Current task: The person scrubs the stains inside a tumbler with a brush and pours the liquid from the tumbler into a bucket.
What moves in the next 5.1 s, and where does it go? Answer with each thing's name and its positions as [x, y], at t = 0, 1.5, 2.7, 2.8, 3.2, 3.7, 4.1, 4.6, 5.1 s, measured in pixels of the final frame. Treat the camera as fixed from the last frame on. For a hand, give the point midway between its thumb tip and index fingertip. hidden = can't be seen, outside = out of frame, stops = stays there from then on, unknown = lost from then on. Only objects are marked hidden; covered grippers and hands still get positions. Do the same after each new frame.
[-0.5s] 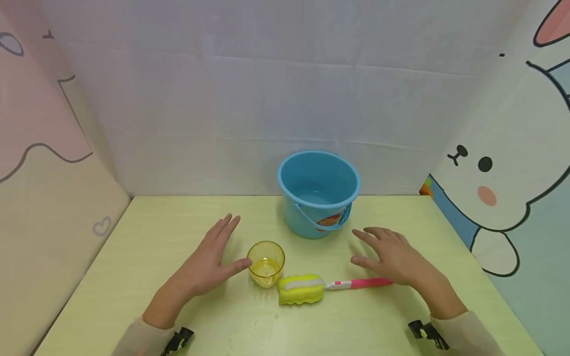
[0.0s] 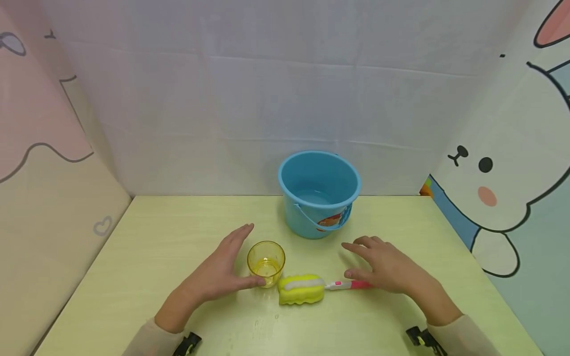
yellow transparent tumbler: [266, 264] [266, 264] [267, 264] [268, 265] [270, 267] [277, 270] [283, 273] [289, 274] [290, 272]
yellow sponge brush with pink handle: [335, 285] [335, 284] [352, 258] [352, 255] [349, 245] [343, 237] [332, 236] [322, 237] [311, 240]
left hand: [257, 252] [266, 265] [266, 266] [267, 266] [270, 268] [276, 272] [282, 274] [287, 276] [290, 276]
right hand: [342, 259] [343, 287] [361, 261] [361, 259] [358, 249] [354, 240] [343, 233] [329, 236] [318, 239]

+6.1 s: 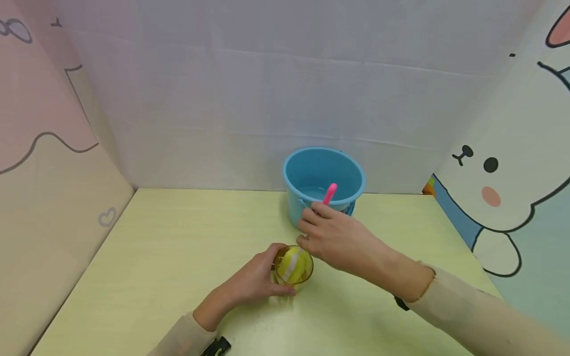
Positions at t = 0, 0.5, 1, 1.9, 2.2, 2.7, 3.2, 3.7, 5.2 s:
yellow sponge brush with pink handle: [308, 235] [307, 236] [309, 237] [309, 236] [310, 234] [314, 232] [318, 234] stops
right hand: [313, 241] [315, 242] [314, 244] [312, 240] [313, 239] [318, 238] [320, 240] [321, 243] [326, 236]

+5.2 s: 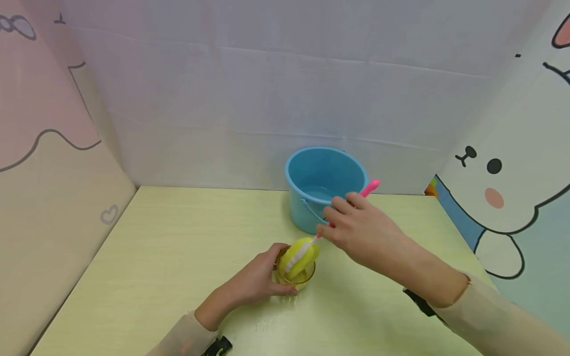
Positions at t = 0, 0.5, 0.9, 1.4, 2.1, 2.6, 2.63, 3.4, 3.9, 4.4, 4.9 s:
yellow sponge brush with pink handle: [322, 231] [327, 233] [330, 234] [330, 236] [326, 236] [322, 234] [322, 234] [328, 231] [334, 230] [337, 233] [334, 236]

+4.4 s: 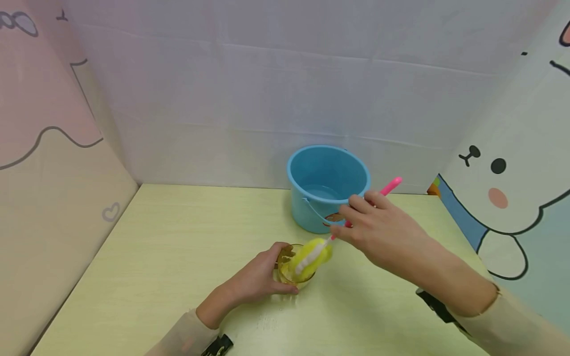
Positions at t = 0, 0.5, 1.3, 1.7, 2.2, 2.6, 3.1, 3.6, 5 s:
yellow sponge brush with pink handle: [338, 232] [335, 236] [327, 236] [325, 232] [326, 229] [334, 225] [343, 226] [348, 232] [329, 228]
right hand: [340, 234] [337, 239] [331, 239] [329, 236] [331, 230] [338, 227] [347, 227] [350, 234] [333, 230]

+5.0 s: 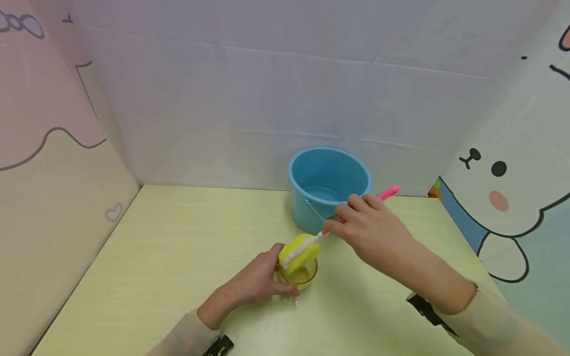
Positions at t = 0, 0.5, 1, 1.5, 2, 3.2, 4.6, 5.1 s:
yellow sponge brush with pink handle: [330, 229] [338, 226] [346, 227] [356, 232] [363, 241] [358, 260] [343, 271] [343, 271]
right hand: [334, 232] [342, 227] [349, 226] [366, 234] [369, 246] [361, 265] [346, 268] [365, 225]

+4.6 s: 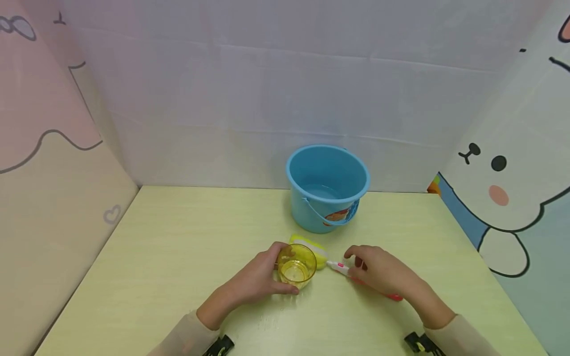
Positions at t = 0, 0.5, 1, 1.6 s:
right hand: [346, 266] [364, 223] [374, 179] [368, 162]

